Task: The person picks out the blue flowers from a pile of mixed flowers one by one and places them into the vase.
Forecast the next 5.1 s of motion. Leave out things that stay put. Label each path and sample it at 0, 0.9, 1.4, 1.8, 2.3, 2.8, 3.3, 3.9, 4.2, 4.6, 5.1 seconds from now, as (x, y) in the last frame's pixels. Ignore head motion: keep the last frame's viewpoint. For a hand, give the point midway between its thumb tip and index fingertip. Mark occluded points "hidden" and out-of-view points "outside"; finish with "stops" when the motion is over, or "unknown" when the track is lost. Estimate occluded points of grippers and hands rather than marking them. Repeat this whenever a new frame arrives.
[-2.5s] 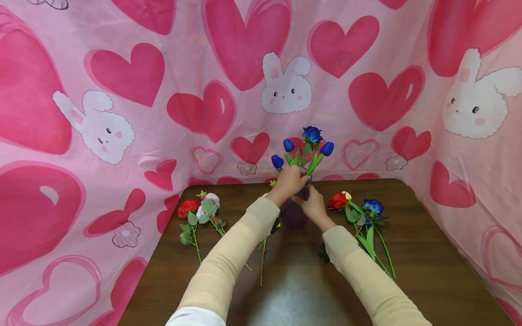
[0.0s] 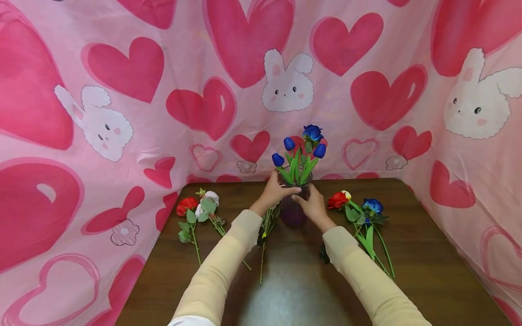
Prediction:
blue rose: (369, 215) (369, 215) (369, 215) (369, 215) (369, 215) (369, 215) (369, 214) (367, 213) (372, 209) (381, 192) (389, 161)
right hand: (298, 191) (302, 192) (326, 197) (355, 199) (367, 224) (360, 241) (353, 243) (354, 242) (358, 239) (363, 223) (367, 196)

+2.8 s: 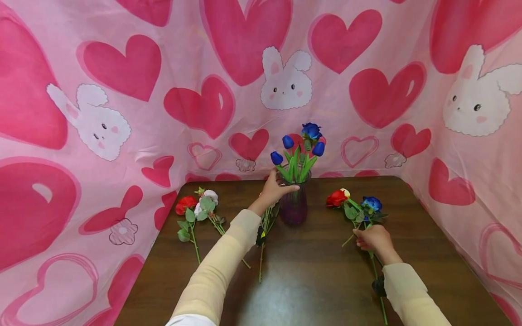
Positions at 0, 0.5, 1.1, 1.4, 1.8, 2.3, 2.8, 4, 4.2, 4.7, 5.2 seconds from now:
blue rose: (369, 213) (368, 212) (366, 211) (370, 207) (380, 190) (388, 159) (381, 135) (329, 116) (320, 119) (309, 127) (298, 137)
left hand: (290, 175) (290, 175) (290, 175) (290, 175) (290, 176) (290, 176) (290, 175) (295, 182) (303, 184) (301, 175) (300, 171)
right hand: (359, 239) (352, 241) (353, 240) (357, 238) (362, 221) (366, 194) (357, 176) (316, 166) (310, 168) (303, 173) (297, 182)

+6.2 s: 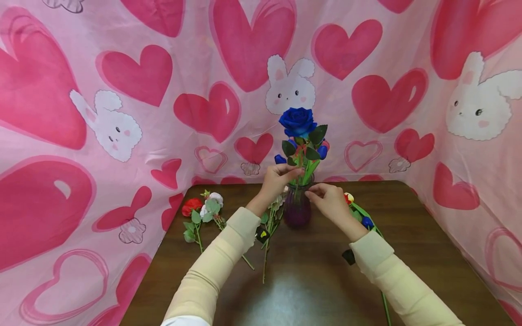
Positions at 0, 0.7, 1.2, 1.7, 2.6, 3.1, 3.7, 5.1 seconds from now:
blue rose: (299, 142) (300, 133) (308, 138) (322, 145) (340, 159) (341, 159) (341, 161) (345, 168)
left hand: (301, 171) (303, 156) (306, 160) (310, 167) (312, 178) (311, 180) (311, 179) (291, 188)

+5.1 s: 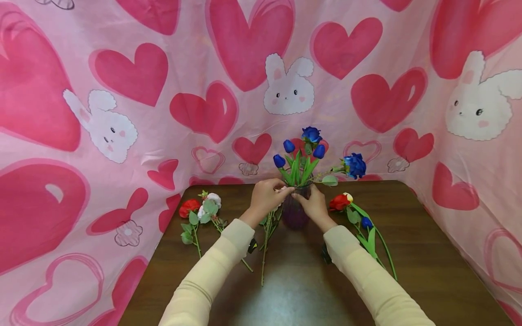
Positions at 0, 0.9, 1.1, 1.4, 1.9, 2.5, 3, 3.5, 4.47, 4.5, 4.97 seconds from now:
left hand: (290, 189) (293, 180) stops
right hand: (300, 191) (300, 191) (300, 191) (300, 192) (301, 192) (343, 199) (374, 226) (381, 263) (384, 295) stops

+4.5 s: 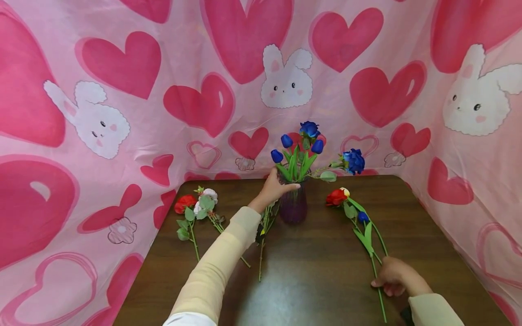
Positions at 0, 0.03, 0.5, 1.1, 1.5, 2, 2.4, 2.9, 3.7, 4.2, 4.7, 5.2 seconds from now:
blue tulip: (369, 244) (369, 244) (369, 245) (370, 240) (375, 224) (388, 197) (402, 175) (409, 162) (360, 142) (338, 138) (312, 145) (299, 152)
left hand: (291, 174) (291, 174) (292, 174) (291, 174) (292, 174) (292, 173) (292, 173) (292, 173) (281, 172) (282, 171) (303, 167) (301, 167)
right hand: (381, 289) (381, 290) (380, 291) (384, 284) (385, 270) (384, 242) (384, 214) (385, 198) (344, 183) (327, 177) (306, 182) (296, 189)

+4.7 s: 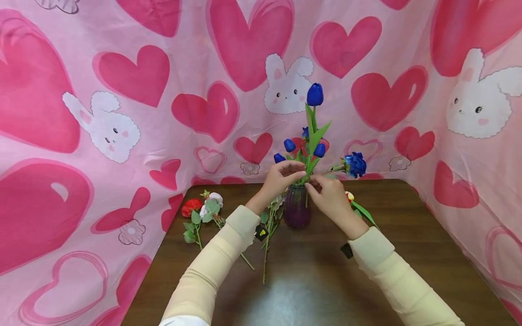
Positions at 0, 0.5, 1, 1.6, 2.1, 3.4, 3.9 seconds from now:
blue tulip: (312, 149) (300, 156) (299, 158) (296, 140) (293, 128) (300, 154) (307, 158)
left hand: (304, 170) (301, 171) (301, 172) (296, 157) (296, 142) (301, 164) (305, 170)
right hand: (307, 185) (298, 192) (297, 194) (309, 198) (304, 190) stops

